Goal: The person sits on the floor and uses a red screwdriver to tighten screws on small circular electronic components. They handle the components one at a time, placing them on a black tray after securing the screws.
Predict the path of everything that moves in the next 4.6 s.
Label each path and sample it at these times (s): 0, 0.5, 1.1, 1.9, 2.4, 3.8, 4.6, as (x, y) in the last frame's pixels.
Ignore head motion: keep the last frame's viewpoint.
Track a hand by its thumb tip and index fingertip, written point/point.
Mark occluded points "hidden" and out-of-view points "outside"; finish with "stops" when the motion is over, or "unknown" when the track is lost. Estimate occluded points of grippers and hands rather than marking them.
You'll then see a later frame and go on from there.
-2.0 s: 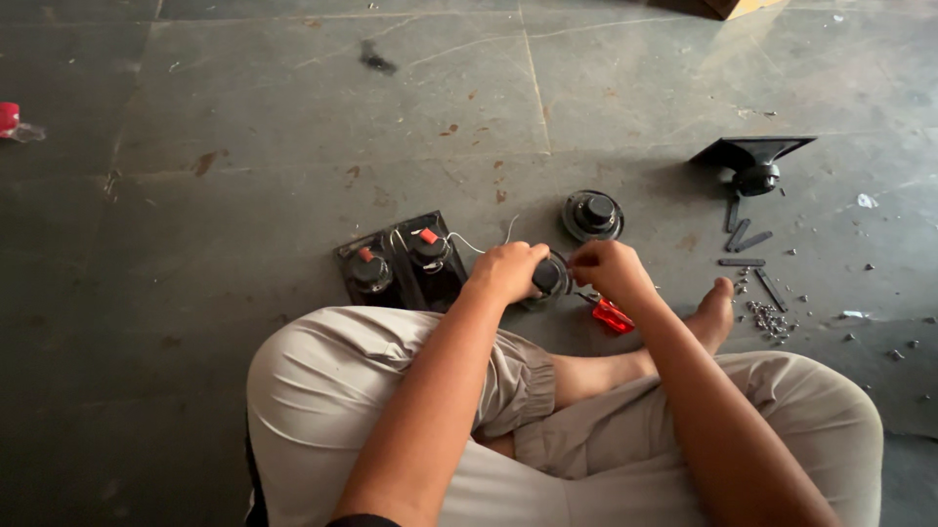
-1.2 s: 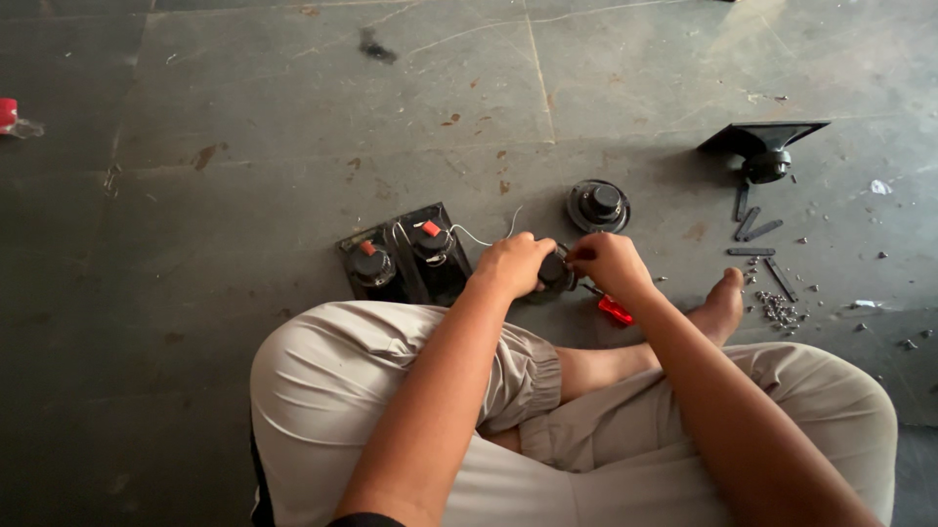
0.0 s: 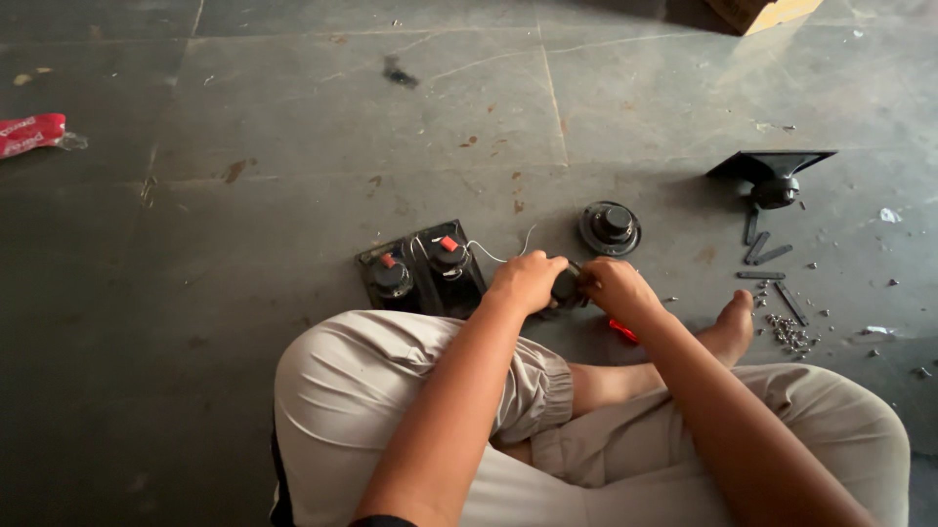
red-handled screwdriver: (620, 328) (613, 312) (625, 261) (605, 277) stops
right hand: (586, 288)/(583, 279) (610, 316)/(616, 296) (608, 267)/(636, 249) (606, 292)/(603, 268) stops

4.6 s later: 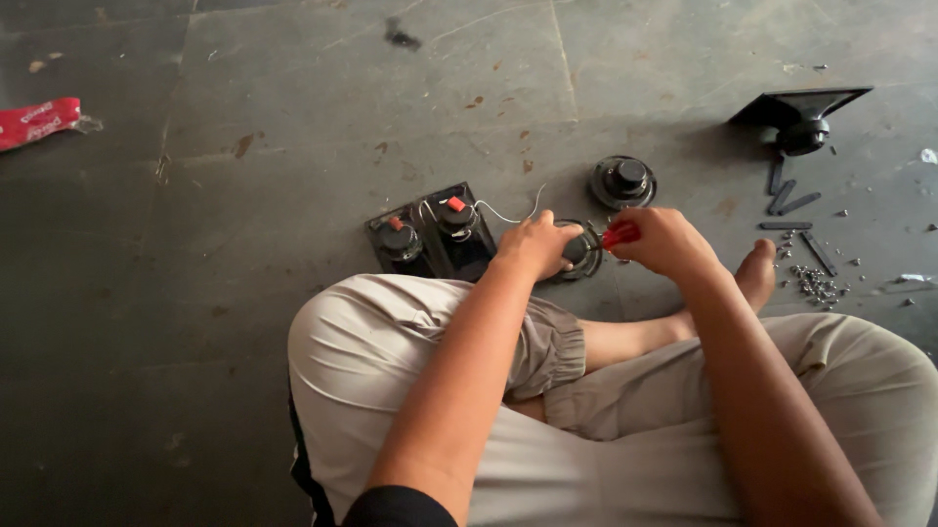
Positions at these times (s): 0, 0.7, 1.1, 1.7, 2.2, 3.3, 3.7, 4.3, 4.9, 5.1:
right hand: (615, 251)/(614, 227) (604, 237)/(627, 208) (608, 243)/(630, 216) (606, 231)/(622, 216) (603, 222)/(622, 212) (603, 246)/(619, 211) (598, 229)/(630, 217) (602, 246)/(606, 234) (605, 234)/(629, 229) (599, 237)/(616, 211)

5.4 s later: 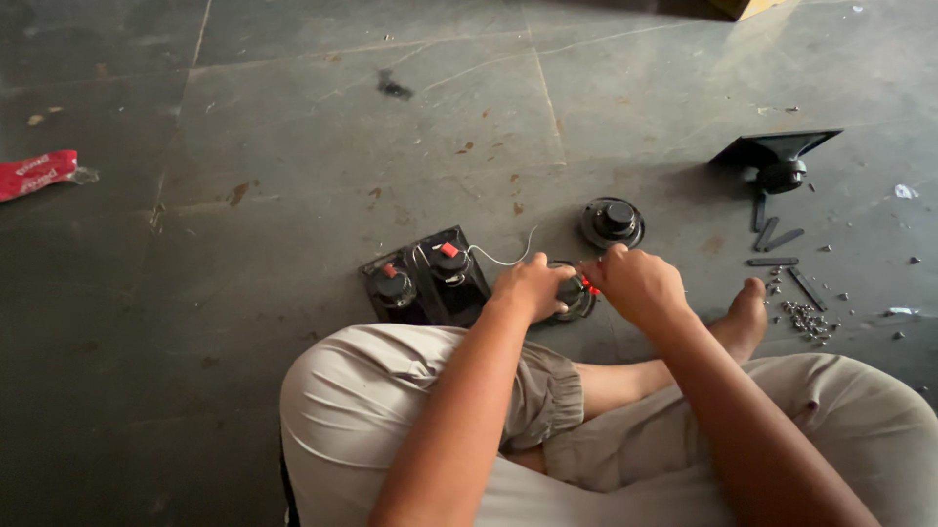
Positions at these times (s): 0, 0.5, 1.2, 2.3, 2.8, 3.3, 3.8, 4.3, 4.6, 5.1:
red-handled screwdriver: (588, 281) (587, 273) (605, 271) (586, 276) (598, 270) (590, 279) (581, 279) (590, 270) (588, 278) (600, 285)
right hand: (587, 271)/(616, 273) (592, 276)/(598, 254) (606, 279)/(612, 250) (593, 272)/(594, 262) (584, 277)/(609, 250) (587, 263)/(619, 259) (586, 279)/(589, 264) (586, 278)/(605, 252) (584, 259)/(621, 263) (601, 292)/(610, 265)

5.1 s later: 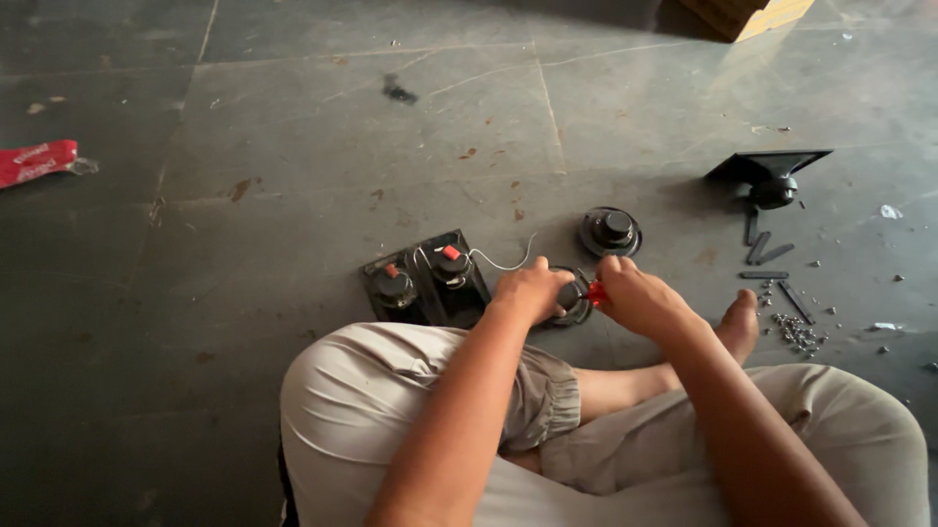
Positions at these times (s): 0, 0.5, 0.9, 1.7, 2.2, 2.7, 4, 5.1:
red-handled screwdriver: (595, 293) (598, 285) (604, 289) (611, 292) (662, 259) hidden (680, 294) (680, 294)
small round black speaker: (566, 296) (576, 296) (577, 297) (574, 299) (559, 298) (560, 293) (577, 302) (583, 308)
left hand: (561, 315)/(571, 278) (575, 308)/(579, 283) (571, 307)/(577, 281) (571, 312)/(571, 281) (572, 283)/(550, 257) (536, 295)/(573, 273) (562, 296)/(585, 262) (572, 297)/(597, 266)
right hand: (596, 300)/(606, 274) (595, 286)/(618, 279) (607, 302)/(617, 277) (614, 275)/(613, 301) (657, 284)/(663, 281) (631, 298)/(619, 274) (597, 303)/(601, 291) (596, 312)/(604, 301)

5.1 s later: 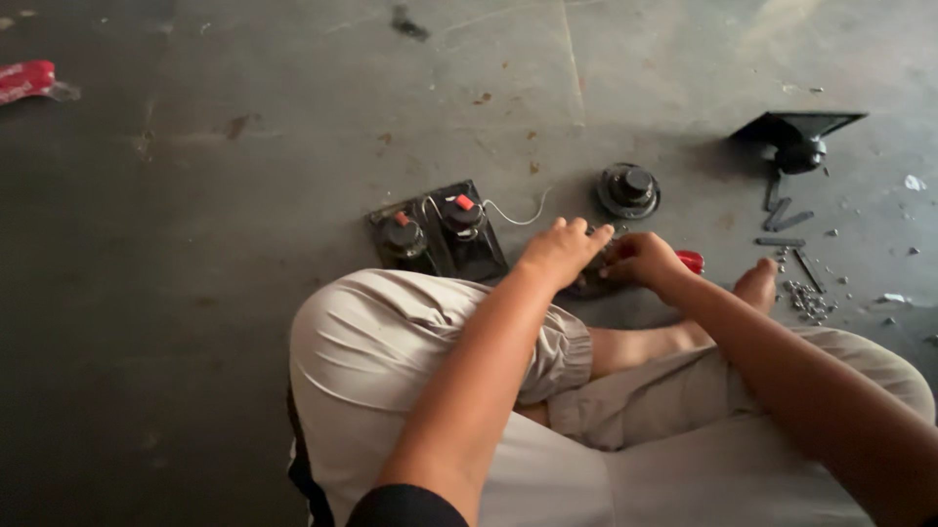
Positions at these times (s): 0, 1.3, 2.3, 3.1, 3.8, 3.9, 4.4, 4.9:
red-handled screwdriver: (686, 261) (630, 247) (611, 254) (612, 254) (604, 268) (607, 264) (610, 261) (611, 253)
small round black speaker: (589, 269) (565, 261) (572, 260) stops
left hand: (578, 257)/(606, 227) (557, 280)/(576, 238) stops
right hand: (601, 274)/(610, 264) (623, 262)/(627, 240) (608, 270)/(611, 244) (613, 272)/(615, 229) (603, 256)/(630, 237) (600, 272)/(625, 226) (606, 268)/(627, 230) (609, 267)/(627, 236)

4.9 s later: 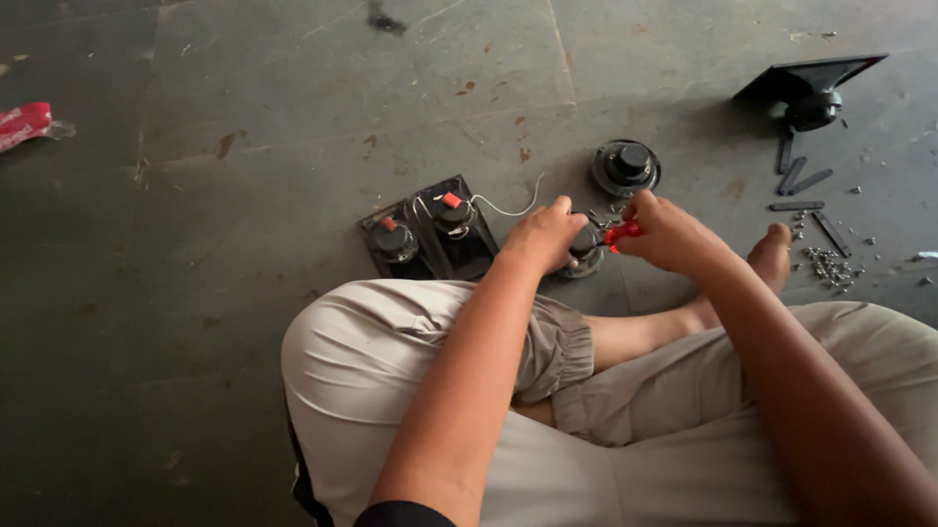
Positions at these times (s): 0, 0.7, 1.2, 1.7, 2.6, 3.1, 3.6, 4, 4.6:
right hand: (617, 247)/(634, 213) (615, 213)/(645, 223) (609, 243)/(628, 209) (609, 257)/(625, 210) (598, 241)/(636, 237) (609, 244)/(601, 212) (598, 232)/(631, 225) (614, 247)/(626, 229) (602, 240)/(616, 222)

